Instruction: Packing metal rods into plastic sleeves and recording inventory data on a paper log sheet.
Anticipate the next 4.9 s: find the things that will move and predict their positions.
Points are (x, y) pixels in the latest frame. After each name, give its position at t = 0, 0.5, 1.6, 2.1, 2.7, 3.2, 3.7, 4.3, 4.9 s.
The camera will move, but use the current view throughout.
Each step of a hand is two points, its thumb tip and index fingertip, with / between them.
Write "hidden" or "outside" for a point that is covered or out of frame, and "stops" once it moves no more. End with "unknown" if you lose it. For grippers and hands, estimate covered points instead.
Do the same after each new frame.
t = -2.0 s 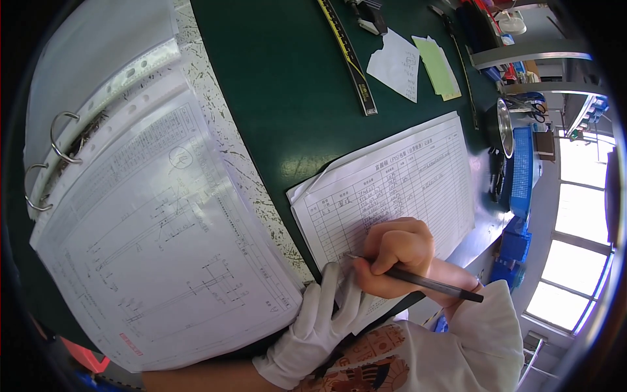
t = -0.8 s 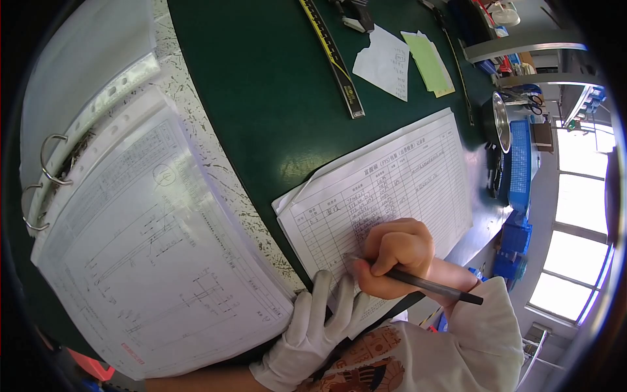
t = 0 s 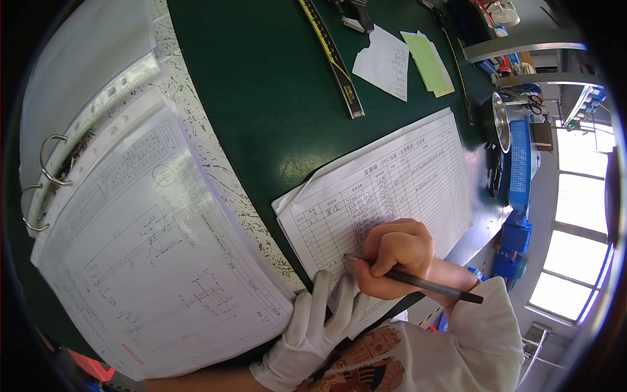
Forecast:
black pen: (417, 281) (417, 283) (420, 280) (424, 277) (438, 277) (441, 240) (429, 260) (417, 253) (412, 263)
white glove: (308, 333) (308, 334) (307, 334) (307, 334) (309, 333) (296, 271) (364, 254) (355, 241) (349, 246)
left hand: (339, 315)/(361, 289) (345, 318)/(359, 287) (343, 317)/(358, 287) (344, 318)/(358, 288) (344, 317)/(358, 292) (314, 319)/(331, 282) (384, 258)/(392, 250) (371, 232)/(367, 226) (370, 241)/(368, 234)
right hand: (357, 262)/(387, 267) (355, 265)/(386, 270) (360, 258)/(390, 265) (360, 260)/(391, 265) (369, 252)/(400, 262) (420, 222)/(419, 218) (419, 259)/(422, 240) (404, 248)/(411, 230) (398, 254)/(400, 245)

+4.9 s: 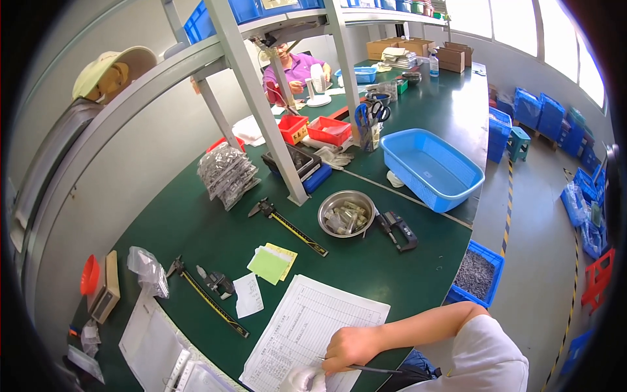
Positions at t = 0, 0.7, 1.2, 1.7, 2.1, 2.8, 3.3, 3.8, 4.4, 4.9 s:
black pen: (361, 367) (353, 372) (352, 368) (351, 374) (353, 372) (418, 230) (383, 307) (324, 362) (331, 344) outside
open ring binder of drawings: (179, 366) (179, 366) (179, 366) (179, 366) (179, 366) (179, 366) (179, 366) (179, 366) (179, 366) outside
white glove: (304, 380) (309, 380) (307, 378) (304, 379) (307, 380) (373, 212) (371, 250) stops
left hand: (319, 372)/(313, 369) (322, 375)/(318, 375) (317, 373)/(316, 367) (317, 374)/(320, 382) (322, 377)/(323, 384) outside outside/(342, 391) outside/(344, 391) (357, 387)/(347, 383) outside
right hand: (331, 371)/(332, 365) (329, 371)/(326, 362) (325, 363)/(330, 356) (326, 374)/(325, 366) (327, 375)/(330, 367) (391, 212)/(394, 207) (348, 290)/(336, 292) (296, 362)/(311, 365) (305, 343)/(319, 351) outside

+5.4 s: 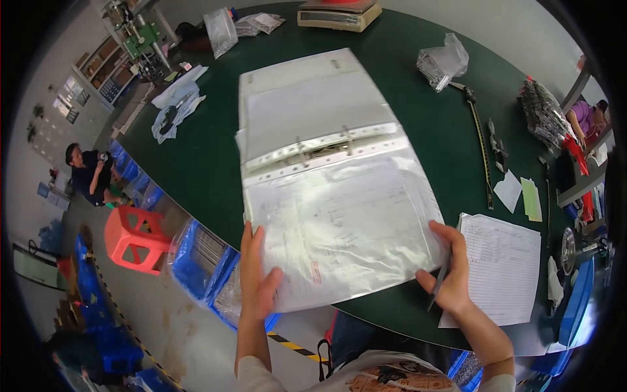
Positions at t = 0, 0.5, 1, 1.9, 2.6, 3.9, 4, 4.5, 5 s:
black pen: (443, 271) (492, 217) (524, 280) (506, 292) stops
open ring binder of drawings: (331, 178) (330, 168) (361, 153) stops
left hand: (282, 268)/(262, 228) (371, 291)/(342, 235) (440, 312)/(454, 297) (452, 313)/(454, 305) (453, 304)/(458, 295) stops
right hand: (420, 273)/(439, 225) (480, 194)/(482, 173) (496, 263)/(493, 273) (479, 278)/(494, 283) stops

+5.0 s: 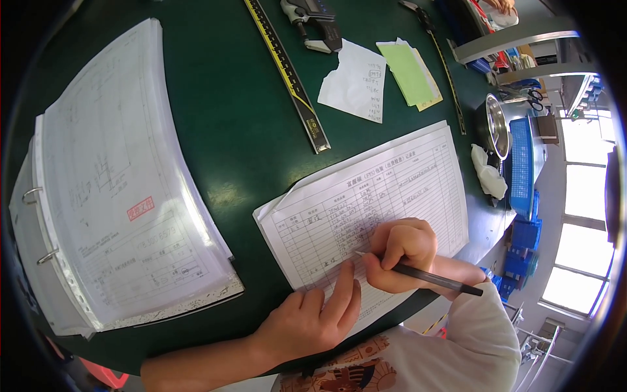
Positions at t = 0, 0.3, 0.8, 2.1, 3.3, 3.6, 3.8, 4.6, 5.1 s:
black pen: (421, 274) (416, 278) (418, 280) (426, 260) (426, 263) (430, 260) stops
right hand: (362, 259)/(392, 263) (358, 260)/(389, 264) (362, 258)/(392, 264) (373, 248)/(399, 251) (372, 246)/(399, 252) (381, 244)/(407, 250) (377, 242)/(403, 248) (374, 250)/(402, 255) (376, 248)/(405, 252)

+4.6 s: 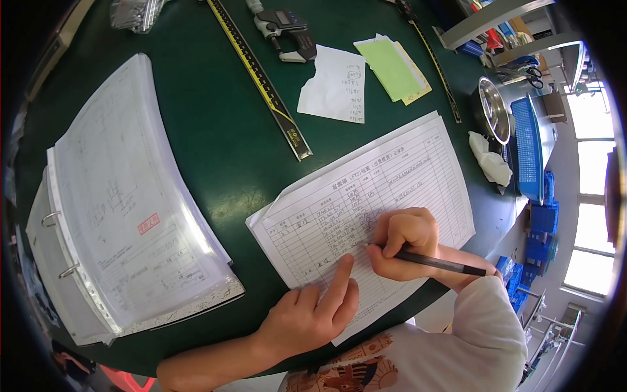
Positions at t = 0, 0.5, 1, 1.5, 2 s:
black pen: (427, 261) (427, 257) (432, 254) (457, 268) hidden
left hand: (335, 297)/(340, 287) (335, 297)/(339, 286) (334, 297)/(339, 286) (328, 313)/(337, 287) (318, 300)/(322, 260)
right hand: (368, 250)/(397, 253) (371, 248)/(399, 250) (379, 244)/(405, 246) (442, 239)/(437, 231) (444, 213)/(449, 214)

